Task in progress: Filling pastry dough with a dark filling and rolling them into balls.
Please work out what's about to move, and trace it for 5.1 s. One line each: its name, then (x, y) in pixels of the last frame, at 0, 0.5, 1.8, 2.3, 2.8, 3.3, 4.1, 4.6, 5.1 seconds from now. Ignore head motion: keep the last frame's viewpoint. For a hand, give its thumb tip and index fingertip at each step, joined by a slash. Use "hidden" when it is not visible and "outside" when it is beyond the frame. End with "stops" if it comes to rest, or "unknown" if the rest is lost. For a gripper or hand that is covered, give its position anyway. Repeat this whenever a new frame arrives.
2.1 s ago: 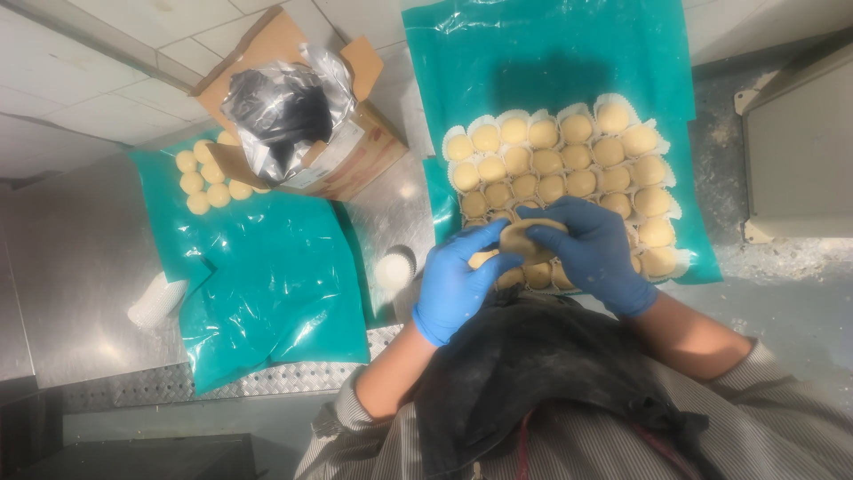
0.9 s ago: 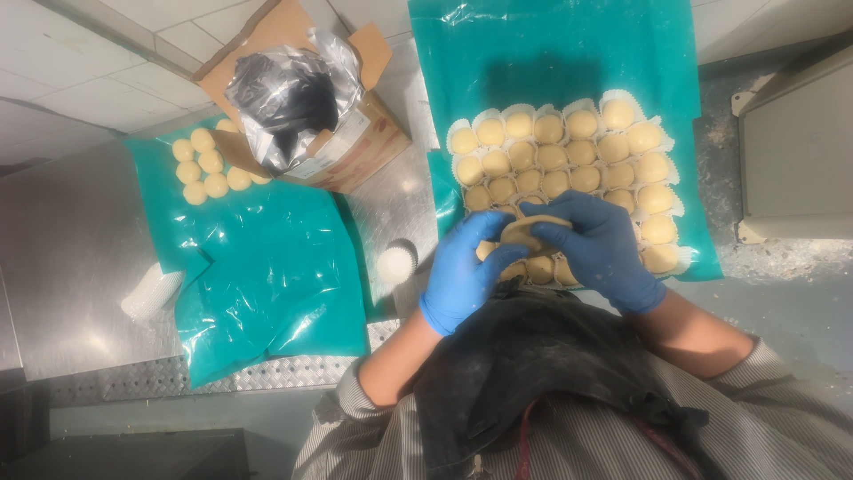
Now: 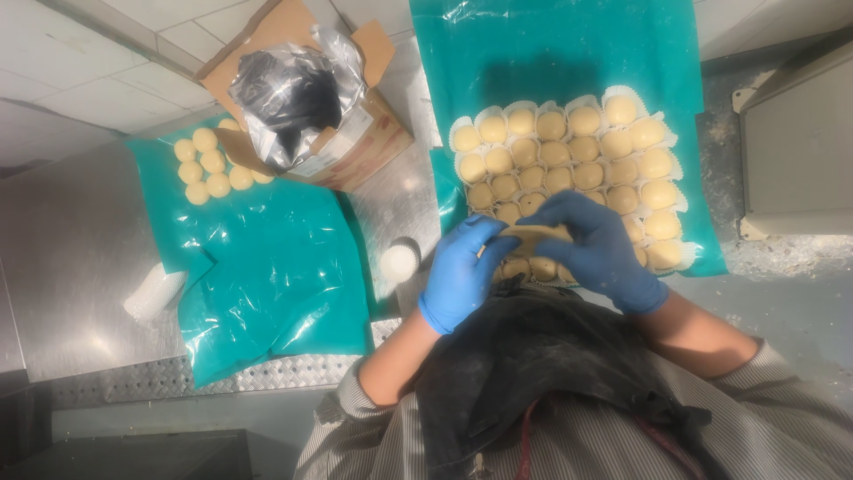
pale yellow dough piece: (534, 236) (524, 234) (299, 303) (309, 292) (313, 250) (303, 178) (287, 183) (314, 253) (374, 226)
pinch of dark chocolate chips: hidden hidden hidden hidden hidden (298, 168) (284, 179) (313, 250) (373, 224)
left hand: (516, 240)/(515, 232) (503, 241)/(504, 239) (288, 310)/(302, 284) (295, 291)/(311, 268) (276, 259)/(305, 229) (319, 169)/(293, 145) (314, 181)/(270, 165) (270, 254)/(298, 230) (335, 206)/(385, 194)
right hand: (529, 239)/(531, 228) (513, 272)/(514, 209) (337, 144)/(346, 139) (350, 143)/(358, 129) (337, 109)/(337, 117) (305, 169)/(310, 167) (267, 111)/(253, 100) (339, 161)/(348, 150) (395, 204)/(378, 190)

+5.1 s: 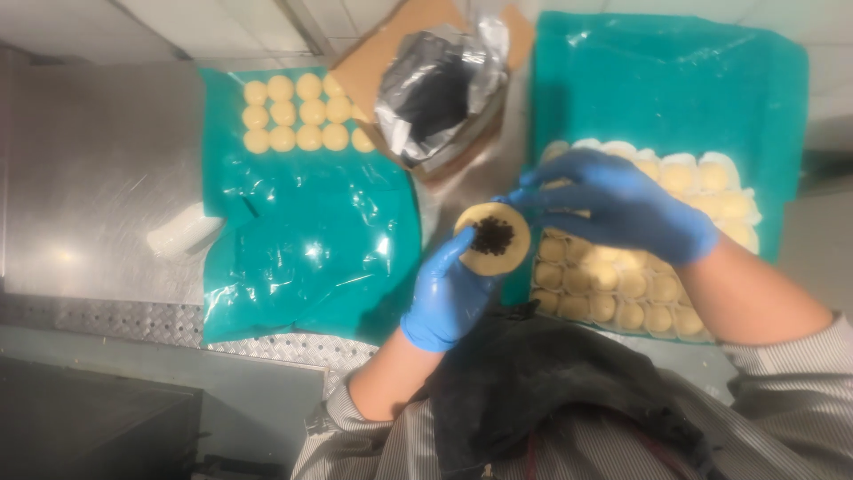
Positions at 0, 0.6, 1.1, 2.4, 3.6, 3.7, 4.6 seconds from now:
pale yellow dough piece: (492, 239) (465, 259) (416, 256) (424, 190) (603, 255) (625, 263) (657, 262)
pinch of dark chocolate chips: (492, 236) (465, 256) (415, 254) (425, 191) (606, 256) (628, 262) (658, 269)
left hand: (470, 210)/(500, 207) (424, 237)/(454, 224) (369, 248)/(405, 232) (396, 175)/(411, 150) (612, 241)/(625, 219) (628, 250)/(641, 230) (670, 261)/(664, 243)
right hand: (532, 223)/(520, 205) (405, 100)/(414, 105) (395, 138)/(399, 122) (436, 182)/(422, 185) (639, 251)/(616, 235) (669, 278)/(658, 260) (693, 279)/(678, 269)

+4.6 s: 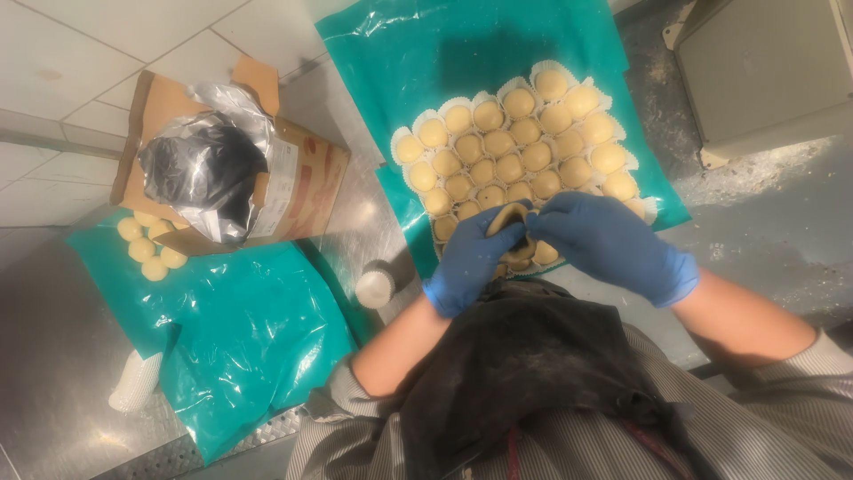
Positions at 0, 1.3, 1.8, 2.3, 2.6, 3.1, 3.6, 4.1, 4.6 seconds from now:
pale yellow dough piece: (513, 229) (513, 240) (525, 249) (522, 268) (521, 245) (525, 264) (512, 258) (519, 250) (525, 257)
left hand: (523, 224)/(521, 203) (513, 228)/(531, 207) (534, 257)/(550, 235) (519, 253)/(542, 238) (515, 247)/(539, 212) (518, 257)/(545, 241) (513, 241)/(541, 220) (511, 241)/(528, 218) (505, 237)/(526, 219)
right hand: (545, 234)/(530, 230) (533, 243)/(546, 240) (541, 245)/(554, 240) (538, 274)/(534, 251) (541, 240)/(544, 234) (532, 274)/(527, 239) (535, 272)/(534, 263) (531, 252)/(542, 246) (534, 258)/(553, 251)

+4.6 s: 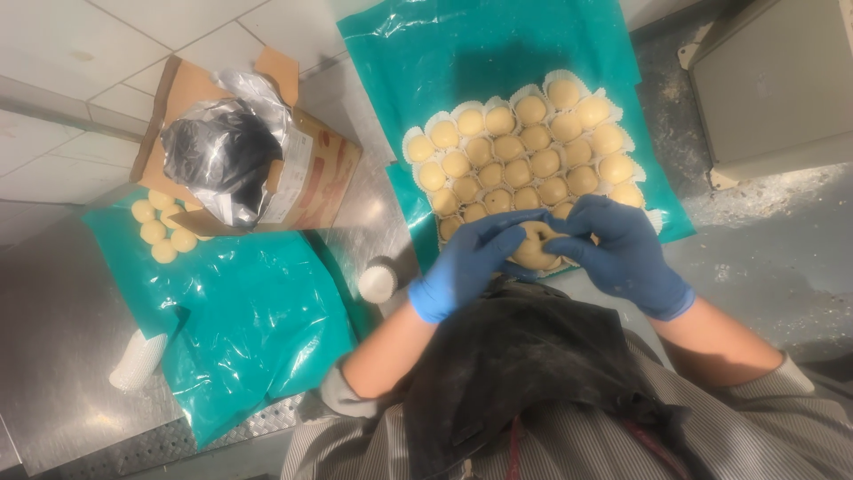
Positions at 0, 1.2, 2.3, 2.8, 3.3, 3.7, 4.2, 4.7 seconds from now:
pale yellow dough piece: (537, 247) (502, 285) (483, 265) (502, 246) (485, 249) (486, 254) (458, 295) (537, 181)
left hand: (519, 225)/(541, 210) (453, 196)/(567, 203) (423, 239)/(485, 187) (504, 256)/(495, 183) (487, 238)/(504, 201) (396, 271)/(456, 218) (339, 249)/(425, 161) (387, 262)/(382, 240)
right hand: (546, 249)/(566, 243) (505, 309)/(517, 280) (483, 255)/(491, 256) (508, 230)/(510, 223) (498, 300)/(489, 239) (470, 279)/(465, 231) (444, 312)/(435, 287) (566, 88)/(569, 101)

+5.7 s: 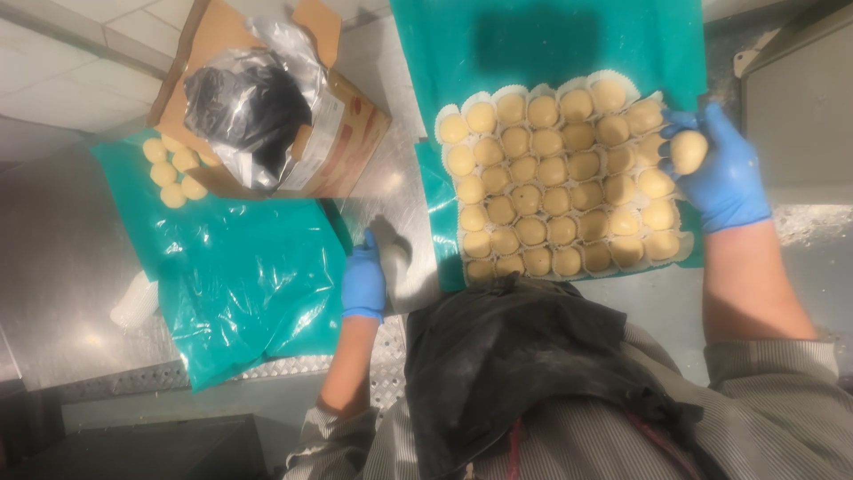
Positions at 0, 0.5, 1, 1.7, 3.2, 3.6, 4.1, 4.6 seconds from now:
pale yellow dough piece: (688, 151) (688, 165) (510, 215) (530, 191) (643, 55) stops
pale yellow dough piece: hidden hidden hidden hidden hidden hidden (335, 200) (472, 218)
white paper liner: (392, 261) (393, 229) (495, 211) (539, 184) (653, 42) stops
left hand: (367, 262)/(363, 226) (372, 234)/(369, 238) (503, 208)/(500, 205) (522, 195)/(529, 163) (281, 150)/(275, 139) (277, 136)/(275, 132) (331, 211)/(318, 199) (459, 227)/(463, 196)
right hand: (716, 104)/(692, 104) (713, 125)/(667, 125) (504, 223)/(497, 192) (542, 203)/(556, 148) (630, 187)/(633, 177) (645, 249)/(652, 238) (496, 240)/(489, 222) (485, 210)/(486, 193)

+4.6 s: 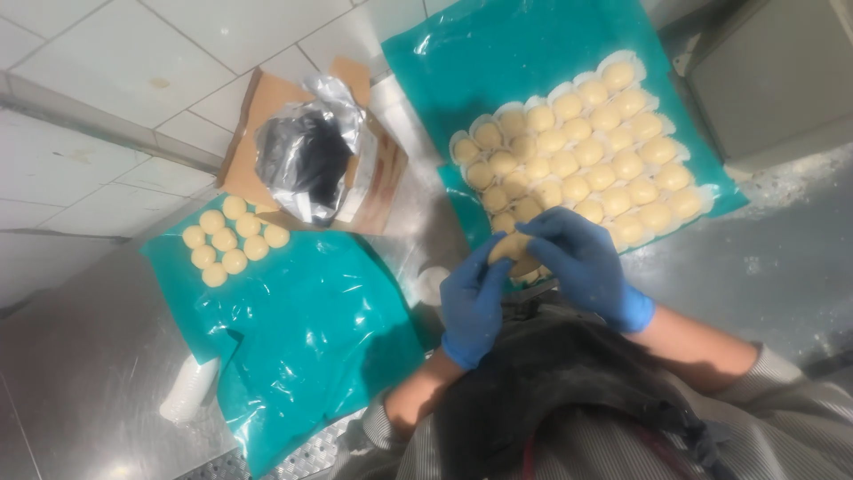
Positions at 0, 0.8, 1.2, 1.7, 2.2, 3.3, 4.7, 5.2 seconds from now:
pale yellow dough piece: (516, 252) (627, 214) (636, 223) (643, 228) (632, 239) (631, 236) (366, 362) (344, 380)
left hand: (506, 263)/(502, 235) (604, 229)/(607, 207) (615, 232)/(620, 214) (626, 238)/(628, 223) (621, 245)/(615, 229) (619, 245)/(620, 239) (346, 370)/(355, 339) (321, 390)/(339, 361)
right hand: (526, 243)/(523, 227) (620, 226)/(618, 198) (628, 232)/(620, 207) (630, 244)/(630, 229) (629, 237)/(632, 234) (623, 248)/(627, 241) (336, 172)/(343, 164) (369, 163)/(386, 147)

